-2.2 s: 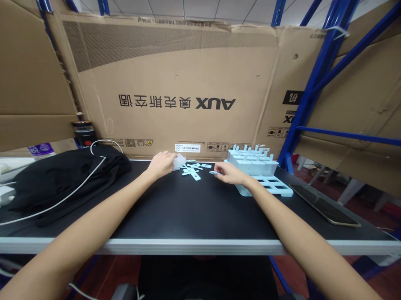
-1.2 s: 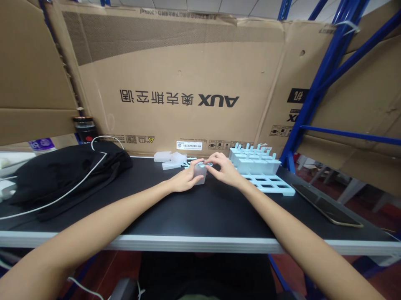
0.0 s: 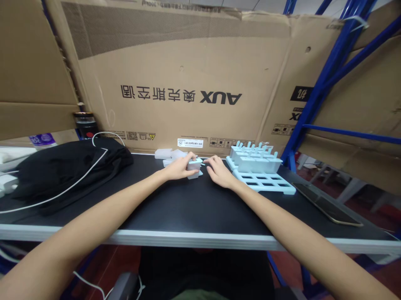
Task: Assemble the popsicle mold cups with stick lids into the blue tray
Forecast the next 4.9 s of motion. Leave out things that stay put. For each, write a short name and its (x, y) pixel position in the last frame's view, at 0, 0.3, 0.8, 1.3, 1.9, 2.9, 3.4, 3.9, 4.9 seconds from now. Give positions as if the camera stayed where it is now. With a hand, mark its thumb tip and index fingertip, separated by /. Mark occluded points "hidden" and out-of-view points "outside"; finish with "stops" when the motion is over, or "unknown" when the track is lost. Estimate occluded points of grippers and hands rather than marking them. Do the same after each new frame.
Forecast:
translucent popsicle mold cup: (194, 170) (191, 168) (194, 170) (196, 170) (196, 171) (215, 166) (250, 168) stops
blue slotted mold lid: (195, 161) (193, 159) (195, 161) (196, 160) (196, 161) (216, 157) (252, 158) (252, 161) hidden
blue popsicle stick: hidden hidden hidden (206, 160) (200, 152) (217, 152) (256, 153) (256, 155) hidden
left hand: (199, 172)/(195, 162) (196, 170)/(194, 160) (198, 167)/(195, 161) (200, 169)/(197, 162) (201, 171)/(198, 163) (202, 182)/(203, 173) (202, 181)/(208, 176) (201, 181)/(204, 177) (198, 176)/(198, 175)
right hand: (208, 167)/(203, 163) (204, 173)/(203, 173) (205, 165)/(203, 164) (208, 163)/(206, 162) (198, 158)/(201, 161) (218, 162)/(219, 156) (253, 163)/(256, 158) (256, 165)/(256, 162) (233, 142)/(235, 149)

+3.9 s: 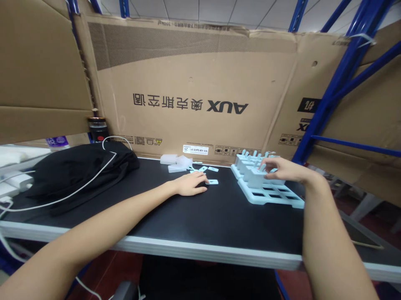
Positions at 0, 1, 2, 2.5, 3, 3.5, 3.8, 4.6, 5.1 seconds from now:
translucent popsicle mold cup: (176, 168) (176, 168) (185, 169) (186, 167) (188, 165) (190, 163) (192, 169) (198, 174) (198, 176)
blue slotted mold lid: (212, 182) (212, 182) (212, 182) (212, 184) (213, 184) (218, 183) (221, 176) (214, 177) (213, 180)
left hand: (206, 190)/(209, 186) (203, 184)/(203, 183) (185, 173)/(182, 163) (184, 173)/(186, 165) (180, 165)/(192, 164) (179, 162)/(189, 159) (194, 175)/(196, 159) (203, 176)/(202, 168) (202, 179)/(201, 174)
right hand: (263, 176)/(263, 172) (240, 152)/(241, 158) (211, 174)/(212, 173) (204, 184)/(202, 178) (206, 183)/(204, 179) (209, 180)/(208, 179) (208, 169)/(208, 172) (204, 173)/(204, 171) (206, 186)/(203, 182)

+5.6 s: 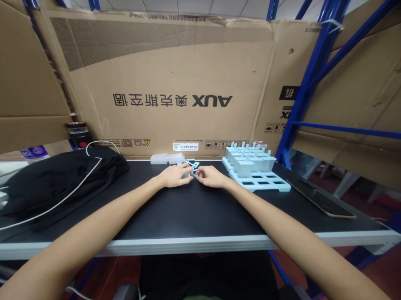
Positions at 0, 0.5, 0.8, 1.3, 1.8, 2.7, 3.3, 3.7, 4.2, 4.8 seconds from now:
translucent popsicle mold cup: (186, 174) (187, 172) (188, 170) (193, 180) (195, 178) (250, 156) (259, 169) stops
blue slotted mold lid: (191, 170) (190, 167) (190, 165) (197, 169) (198, 168) (256, 143) (262, 159) (258, 162) (258, 161) hidden
blue popsicle stick: (196, 176) (200, 168) (205, 158) (206, 156) (207, 157) (259, 136) (264, 154) (260, 155) hidden hidden
left hand: (193, 178)/(192, 176) (194, 174)/(193, 174) (192, 169)/(191, 167) (199, 172)/(195, 164) (200, 174)/(192, 167) (194, 177)/(193, 177) (192, 176)/(193, 176) stops
right hand: (200, 178)/(197, 178) (203, 171)/(202, 170) (203, 160)/(208, 159) (203, 156)/(209, 156) (204, 157)/(209, 157) (254, 146)/(254, 144) (263, 161)/(261, 159) (264, 162)/(261, 160) (253, 160)/(264, 163) (245, 161)/(260, 162)

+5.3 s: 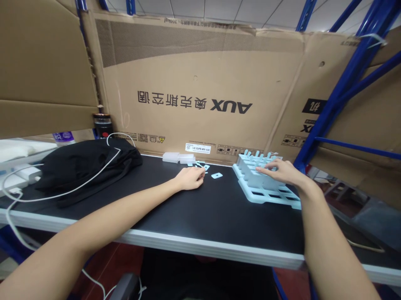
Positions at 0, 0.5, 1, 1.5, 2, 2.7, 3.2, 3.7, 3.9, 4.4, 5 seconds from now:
translucent popsicle mold cup: (170, 157) (170, 157) (173, 158) (176, 154) (186, 160) (191, 165) (203, 170) (202, 175) (203, 177) (202, 179) (193, 166)
blue slotted mold lid: (217, 176) (217, 176) (214, 179) (211, 180) (211, 180) (213, 180) (212, 168) (207, 176) (208, 177) (207, 179) (197, 166)
left hand: (202, 179)/(203, 178) (188, 162)/(189, 157) (174, 162)/(170, 154) (177, 157)/(172, 154) (182, 164)/(183, 159) (188, 171)/(194, 160) (206, 179)/(209, 160) (205, 189)/(211, 165) (206, 189)/(212, 169) (207, 187)/(212, 174) (200, 170)/(199, 162)
right hand: (257, 169)/(263, 172) (235, 160)/(234, 161) (220, 180)/(215, 177) (216, 182)/(213, 180) (216, 182)/(213, 181) (215, 181)/(213, 176) (216, 168)/(218, 162) (207, 177)/(211, 177) (209, 176)/(212, 176) (209, 176)/(212, 176) (207, 183)/(204, 180)

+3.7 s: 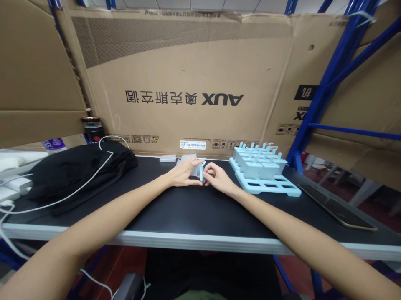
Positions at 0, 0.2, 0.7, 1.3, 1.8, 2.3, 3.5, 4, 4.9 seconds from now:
translucent popsicle mold cup: (197, 171) (198, 173) (197, 175) (188, 163) (189, 165) (190, 167) (196, 168) (199, 169) (207, 169)
blue slotted mold lid: (202, 172) (203, 173) (203, 175) (192, 162) (193, 164) (195, 166) (201, 164) (205, 162) (213, 166)
blue popsicle stick: hidden hidden hidden (200, 170) (201, 170) (207, 172) (216, 158) (213, 161) (218, 164)
left hand: (200, 185)/(204, 160) (202, 184)/(206, 164) (202, 182)/(207, 169) (195, 166)/(193, 159) (196, 168)/(196, 162) (197, 170)/(198, 163) (199, 174)/(196, 167) (201, 175)/(202, 172) (202, 181)/(213, 172)
right hand: (201, 172)/(206, 172) (203, 171)/(207, 171) (203, 171)/(206, 171) (203, 178)/(200, 176) (205, 176)/(203, 174) (212, 174)/(213, 174) (219, 155)/(222, 158) (211, 161)/(212, 163) (215, 170)/(213, 165)

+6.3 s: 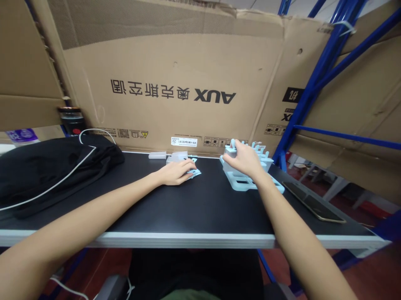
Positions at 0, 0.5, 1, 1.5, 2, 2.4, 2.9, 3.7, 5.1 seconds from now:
translucent popsicle mold cup: (231, 158) (237, 169) (242, 178) (240, 180) (240, 181) (242, 178) (245, 174) stops
blue slotted mold lid: (231, 149) (241, 158) (244, 167) hidden hidden hidden (248, 167) stops
blue slotted mold lid: (193, 160) (193, 160) (193, 160) (193, 160) (193, 160) (193, 160) (193, 160) (202, 162) (184, 160)
blue popsicle stick: (233, 143) (242, 153) (246, 160) hidden hidden hidden (251, 161) stops
left hand: (192, 174)/(195, 170) (190, 174)/(190, 177) (189, 175)/(189, 177) (188, 175)/(188, 177) (187, 175)/(188, 177) (187, 175)/(188, 176) (177, 162)/(177, 159) (184, 161)/(177, 145) (187, 163)/(189, 160)
right hand: (225, 154)/(231, 151) (234, 162)/(242, 161) (238, 171)/(247, 169) (235, 171)/(244, 167) (234, 169)/(247, 164) (226, 161)/(233, 156) (193, 160)/(191, 158) (203, 160)/(201, 157) (185, 159)/(188, 159)

